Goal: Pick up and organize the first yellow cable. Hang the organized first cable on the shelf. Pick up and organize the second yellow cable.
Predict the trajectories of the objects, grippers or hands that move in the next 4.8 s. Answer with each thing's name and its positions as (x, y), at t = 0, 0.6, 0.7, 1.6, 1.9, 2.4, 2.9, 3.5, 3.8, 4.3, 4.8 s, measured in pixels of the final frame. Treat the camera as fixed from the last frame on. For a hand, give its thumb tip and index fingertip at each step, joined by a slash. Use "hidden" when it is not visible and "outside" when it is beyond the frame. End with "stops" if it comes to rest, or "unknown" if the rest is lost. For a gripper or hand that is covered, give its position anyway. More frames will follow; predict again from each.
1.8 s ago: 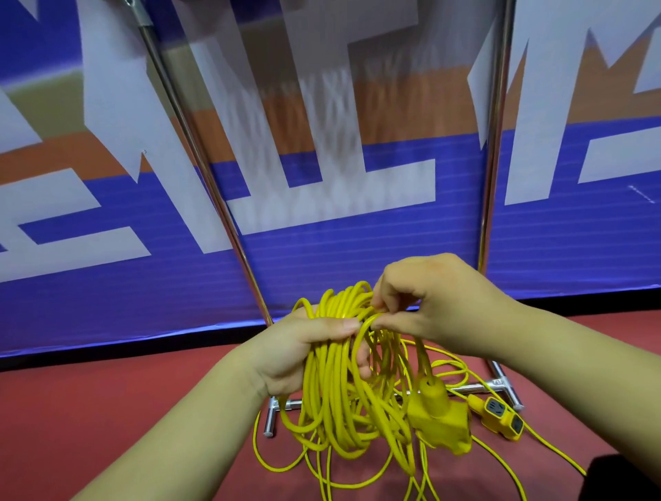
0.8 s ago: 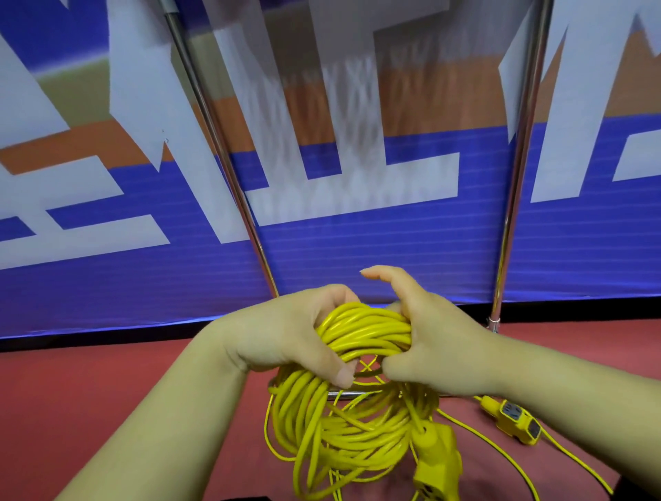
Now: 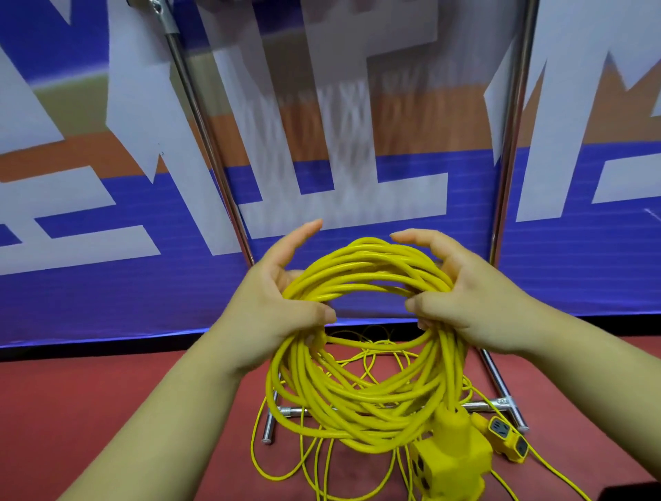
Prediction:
yellow extension cord with star-shaped socket: (370, 356) (360, 332) (360, 323) (227, 14) (245, 17) (249, 34) (243, 30) (237, 41) stops
left hand: (333, 320)/(329, 226) (302, 267)/(292, 213) (298, 261)/(288, 209) outside outside outside outside (233, 123)/(208, 75) (318, 297)/(298, 251) (350, 369)/(333, 331) (305, 402)/(294, 374)
right hand: (408, 305)/(390, 242) (395, 304)/(389, 214) (395, 279)/(394, 203) outside outside outside outside (303, 113)/(310, 28) (370, 288)/(374, 233) (412, 399)/(409, 348) (342, 410)/(341, 376)

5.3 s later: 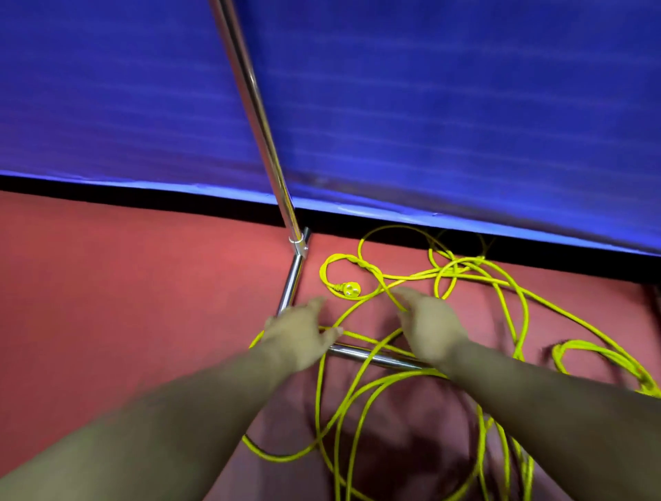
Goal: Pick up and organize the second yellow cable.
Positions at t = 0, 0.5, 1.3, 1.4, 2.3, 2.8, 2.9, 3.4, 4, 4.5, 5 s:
yellow extension cord with gray-faced sockets: (423, 367) (433, 388) (449, 380) (452, 389) hidden hidden hidden hidden hidden hidden hidden
left hand: (340, 325)/(322, 297) (377, 373)/(375, 308) (403, 370)/(411, 342) (417, 361)/(424, 338) unknown
right hand: (402, 312)/(392, 286) (441, 414)/(418, 371) (460, 327)/(452, 298) (488, 307)/(473, 283) unknown

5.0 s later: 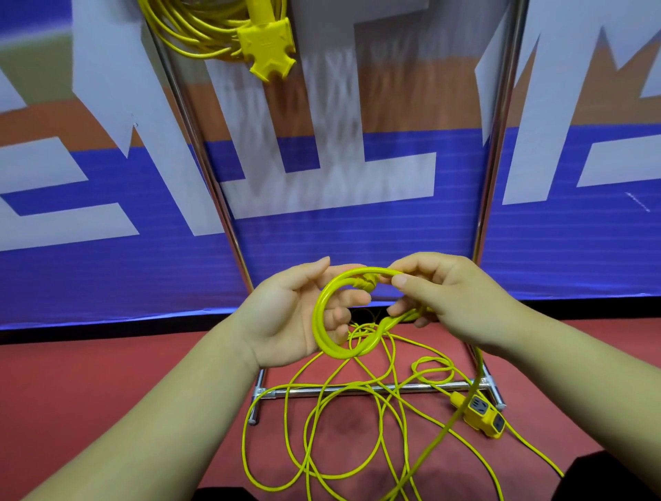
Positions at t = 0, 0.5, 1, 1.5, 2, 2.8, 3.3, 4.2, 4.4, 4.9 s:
left hand: (335, 263)/(374, 277) (325, 259)/(340, 249) (302, 254)/(292, 236) (325, 275)/(350, 257) (328, 277)/(323, 277) (316, 256)/(342, 254) (271, 257)/(263, 248) (366, 317)/(362, 316) (385, 339)/(380, 305) (355, 285)/(366, 300)
right hand: (394, 277)/(384, 279) (390, 286)/(383, 287) (420, 263)/(412, 274) (405, 275)/(399, 281) (402, 260)/(393, 257) (397, 267)/(383, 260) (400, 279)/(395, 281) (405, 262)/(391, 274) (402, 263)/(390, 274) (415, 265)/(411, 287)

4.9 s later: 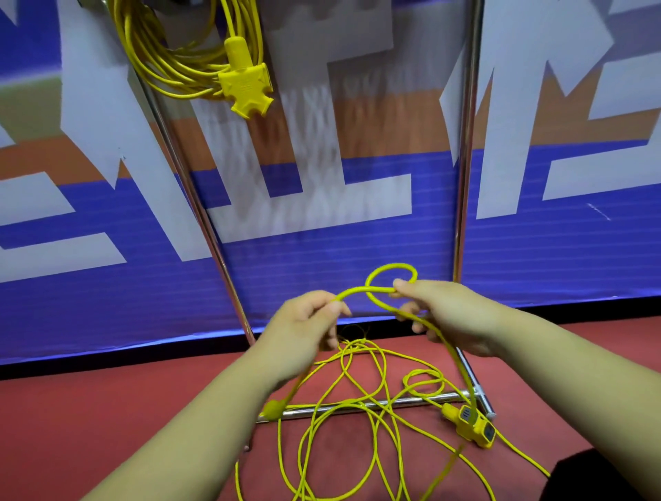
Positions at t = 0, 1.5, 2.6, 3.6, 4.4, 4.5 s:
yellow extension cord with gray-faced sockets: (367, 399) (358, 404) (360, 402) (352, 393) (341, 407) (344, 406)
left hand: (336, 305)/(348, 318) (312, 312)/(321, 306) (327, 338)/(330, 321) (301, 279)/(315, 279) (298, 312)/(312, 328) (312, 310)/(318, 332)
right hand: (392, 282)/(390, 303) (358, 332)/(358, 338) (380, 288)/(380, 294) (348, 342)/(348, 340) (336, 350)/(327, 343) (343, 326)/(344, 318)

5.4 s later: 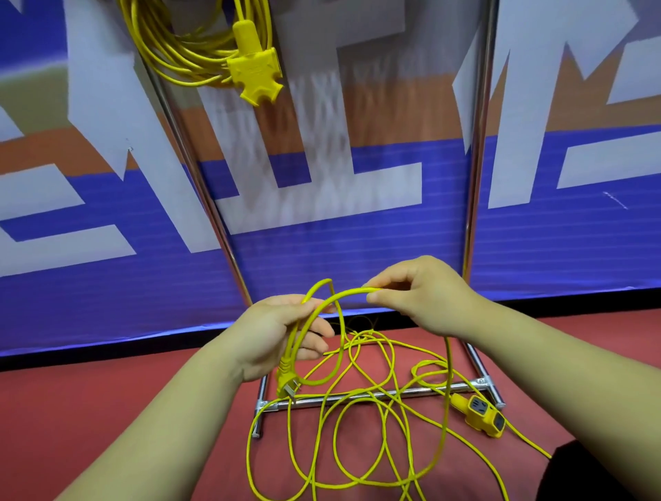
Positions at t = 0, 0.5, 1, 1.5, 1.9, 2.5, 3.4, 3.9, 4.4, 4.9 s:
yellow extension cord with gray-faced sockets: (364, 393) (364, 395) (361, 393) (364, 391) (365, 391) (352, 382) (340, 396) (348, 394) (358, 389) (350, 390)
left hand: (319, 303)/(335, 313) (332, 304)/(343, 325) (299, 270)/(282, 295) (311, 282)/(330, 298) (371, 324)/(374, 329) (292, 253)/(305, 259) (255, 270)/(259, 286) (286, 285)/(289, 304) (332, 303)/(338, 328) (288, 291)/(301, 307)
right hand: (368, 294)/(367, 294) (364, 302)/(370, 299) (390, 321)/(385, 315) (378, 275)/(375, 266) (372, 258)/(372, 248) (354, 367)/(369, 352) (355, 360)/(346, 359) (344, 351)/(331, 343) (346, 315)/(369, 296) (366, 294)/(365, 294)

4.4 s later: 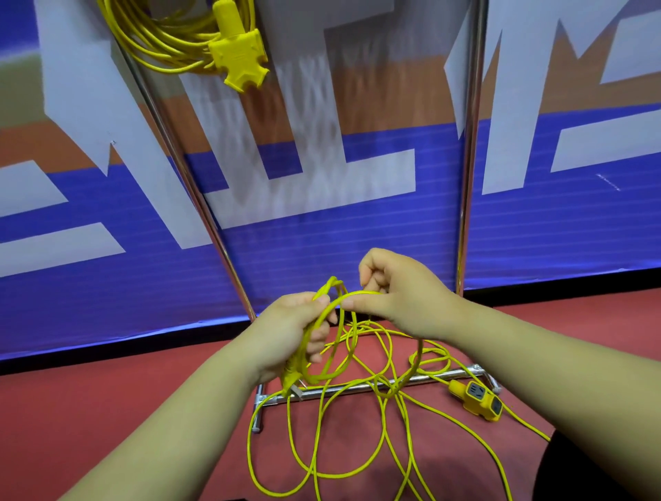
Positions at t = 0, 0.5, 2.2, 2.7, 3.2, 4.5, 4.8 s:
yellow extension cord with gray-faced sockets: (356, 380) (348, 382) (365, 375) (341, 371) (316, 376) (361, 380) (367, 372)
left hand: (327, 294)/(334, 319) (281, 284)/(295, 300) (358, 287)/(361, 297) (260, 236)/(269, 243) (217, 251)/(228, 257) (299, 288)/(304, 309) (259, 253)/(266, 271)
right hand: (341, 306)/(365, 286) (361, 284)/(360, 284) (376, 247)/(381, 233) (351, 364)/(358, 340) (311, 334)/(320, 320) (341, 295)/(342, 283) (367, 287)/(372, 283)

